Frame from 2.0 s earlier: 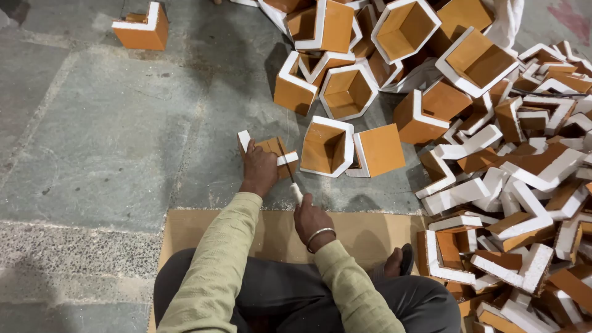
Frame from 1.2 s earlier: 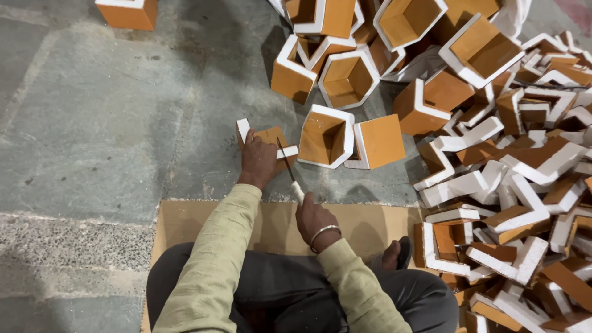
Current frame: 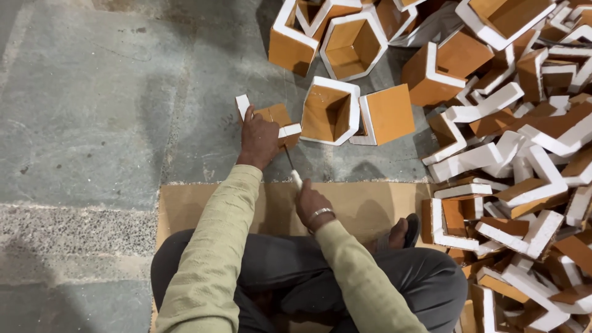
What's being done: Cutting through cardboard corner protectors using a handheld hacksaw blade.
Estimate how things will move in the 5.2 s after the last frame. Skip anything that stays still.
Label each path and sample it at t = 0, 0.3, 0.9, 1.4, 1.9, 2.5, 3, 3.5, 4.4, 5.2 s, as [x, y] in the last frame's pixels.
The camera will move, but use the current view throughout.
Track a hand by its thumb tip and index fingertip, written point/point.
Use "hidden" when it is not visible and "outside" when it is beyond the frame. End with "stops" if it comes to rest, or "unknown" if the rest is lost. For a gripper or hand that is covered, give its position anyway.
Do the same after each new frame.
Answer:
hacksaw blade with white wrapped handle: [295, 175] [286, 155] [298, 183] [302, 204] [301, 210] [303, 196] [298, 200] [354, 195] hidden [411, 227]
orange cardboard and foam corner protector: [270, 125] [270, 127] [281, 160] [277, 156] [274, 148] [275, 139] [279, 140] [280, 161] hidden [123, 68]
L-shaped cardboard and foam offcut: hidden hidden hidden hidden hidden hidden hidden [303, 162] outside hidden
left hand: [273, 138]/[272, 136] [278, 143]/[274, 137] [319, 162]/[299, 146] [318, 153]/[290, 141] [308, 129]/[281, 124] [306, 123]/[280, 122] [305, 123]/[279, 118] [313, 149]/[288, 137] unknown
right hand: [298, 192]/[305, 188] [288, 173]/[296, 166] [298, 180]/[291, 194] [311, 211]/[303, 226] [308, 218]/[300, 231] [308, 203]/[300, 216] [305, 204]/[296, 218] [334, 213]/[336, 206] outside [506, 206]/[503, 205]

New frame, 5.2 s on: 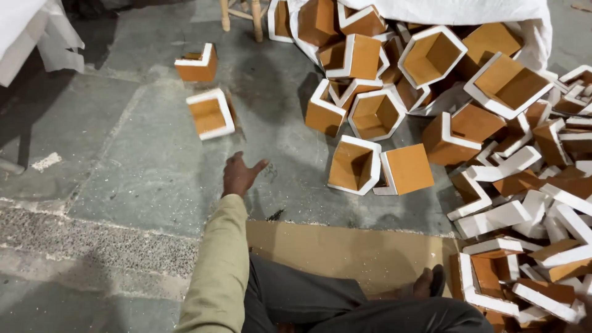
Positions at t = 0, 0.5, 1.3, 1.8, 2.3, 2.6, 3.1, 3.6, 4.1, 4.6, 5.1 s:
hacksaw blade with white wrapped handle: [448, 285] [464, 223] [395, 217] [382, 221] [350, 219] [347, 220] [346, 220] [343, 221] [340, 204] [339, 200] [339, 199]
orange cardboard and foam corner protector: [212, 114] [210, 83] stops
orange cardboard and foam corner protector: [354, 165] [369, 163] [310, 187] [338, 206] [331, 210] [330, 210] [331, 210] [330, 213] [331, 211] stops
left hand: [270, 160]/[242, 149] [381, 195]/[383, 170] [335, 214]/[347, 204] [333, 195]/[325, 170] [324, 198]/[315, 179] [323, 199]/[313, 180] [323, 201]/[313, 180] [329, 199]/[324, 191] stops
right hand: [559, 275]/[557, 274] [444, 234]/[451, 227] [393, 239]/[396, 224] [382, 238]/[392, 233] [348, 238]/[359, 234] [346, 237]/[358, 233] [344, 238]/[357, 231] [341, 239]/[349, 236] [339, 222]/[346, 219] [342, 219]/[348, 214] [342, 217]/[347, 212]

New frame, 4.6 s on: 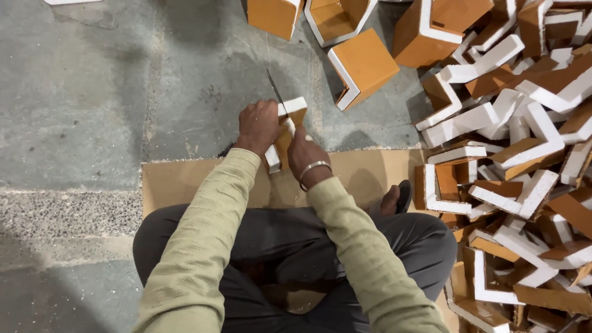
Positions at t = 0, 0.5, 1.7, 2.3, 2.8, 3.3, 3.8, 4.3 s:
hacksaw blade with white wrapped handle: [290, 122] [290, 120] [304, 150] [293, 141] [302, 168] [303, 152] [304, 162] [310, 157]
orange cardboard and foam corner protector: [281, 133] [282, 132] [291, 133] [287, 135] [290, 137] [288, 119] [284, 116] [283, 137]
left hand: [282, 122]/[275, 113] [283, 122]/[276, 112] [280, 121]/[279, 114] [278, 121]/[279, 115] [282, 121]/[277, 110] [278, 109]/[273, 92] [273, 106]/[266, 92] [300, 166]/[287, 145]
right hand: [296, 142]/[302, 136] [296, 140]/[301, 134] [309, 165]/[314, 162] [300, 156]/[304, 154] [305, 182]/[312, 177] [304, 168]/[311, 167] [308, 181]/[316, 178] [317, 177]/[326, 174]

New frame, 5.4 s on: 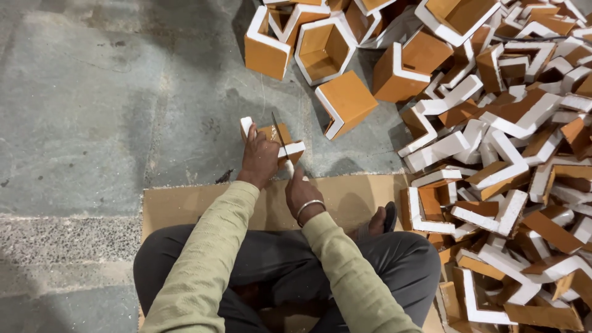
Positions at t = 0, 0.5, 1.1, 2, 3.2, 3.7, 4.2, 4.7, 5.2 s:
hacksaw blade with white wrapped handle: [289, 164] [287, 159] [293, 173] [289, 168] [294, 170] [299, 177] [294, 180] [313, 144] [501, 233]
L-shaped cardboard and foam offcut: hidden hidden hidden hidden hidden hidden hidden [307, 153] [423, 116]
left hand: [281, 155]/[275, 151] [281, 151]/[276, 147] [281, 153]/[278, 148] [282, 150]/[280, 145] [311, 138]/[286, 128] [308, 120]/[284, 116] [306, 116]/[280, 116] [304, 154]/[292, 139] unknown
right hand: [291, 181]/[299, 177] [294, 178]/[301, 170] [298, 190]/[304, 186] [293, 181]/[297, 177] [297, 184]/[304, 183] [303, 187]/[310, 187] [302, 190]/[304, 188] [299, 171]/[304, 166] [434, 141]/[436, 139]

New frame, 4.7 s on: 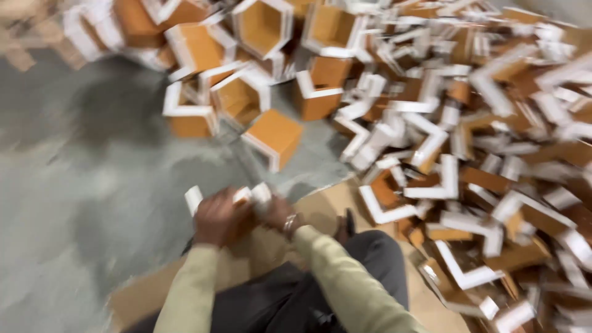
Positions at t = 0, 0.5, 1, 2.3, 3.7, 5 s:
hacksaw blade with white wrapped handle: [261, 188] [447, 211] outside [326, 182] [316, 193] [252, 219]
orange cardboard and foam corner protector: [224, 209] hidden hidden [45, 162] stops
orange cardboard and foam corner protector: [273, 139] [273, 139] [273, 139] [273, 139] [235, 224] [236, 221]
L-shaped cardboard and foam offcut: [258, 199] [349, 129] hidden hidden hidden hidden
right hand: [256, 219]/[260, 212] [367, 146]/[369, 144] outside [323, 201]/[330, 192] [318, 212]/[322, 205] [258, 237]/[266, 229]

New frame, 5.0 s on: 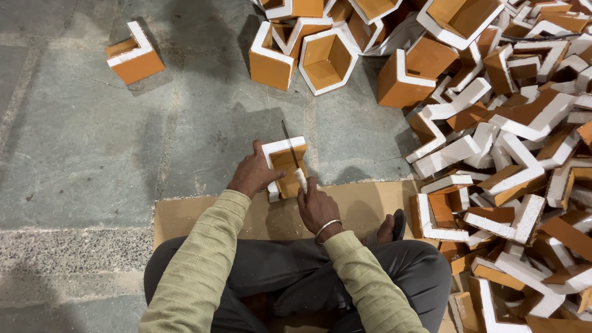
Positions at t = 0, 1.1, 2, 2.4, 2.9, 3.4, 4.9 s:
hacksaw blade with white wrapped handle: [300, 173] [294, 165] [294, 164] [291, 160] [291, 165] [297, 181] [309, 200]
left hand: [285, 175]/[260, 142] [279, 156]/[279, 153] [279, 154]/[279, 151] [278, 155]/[279, 152] [280, 159]/[281, 152] [281, 161]/[282, 152] [274, 151]/[273, 143]
right hand: [300, 191]/[309, 187] [296, 178]/[303, 174] [298, 184]/[304, 180] [296, 176]/[301, 172] [298, 183]/[301, 178] [303, 193]/[307, 190] [311, 218]/[322, 214]

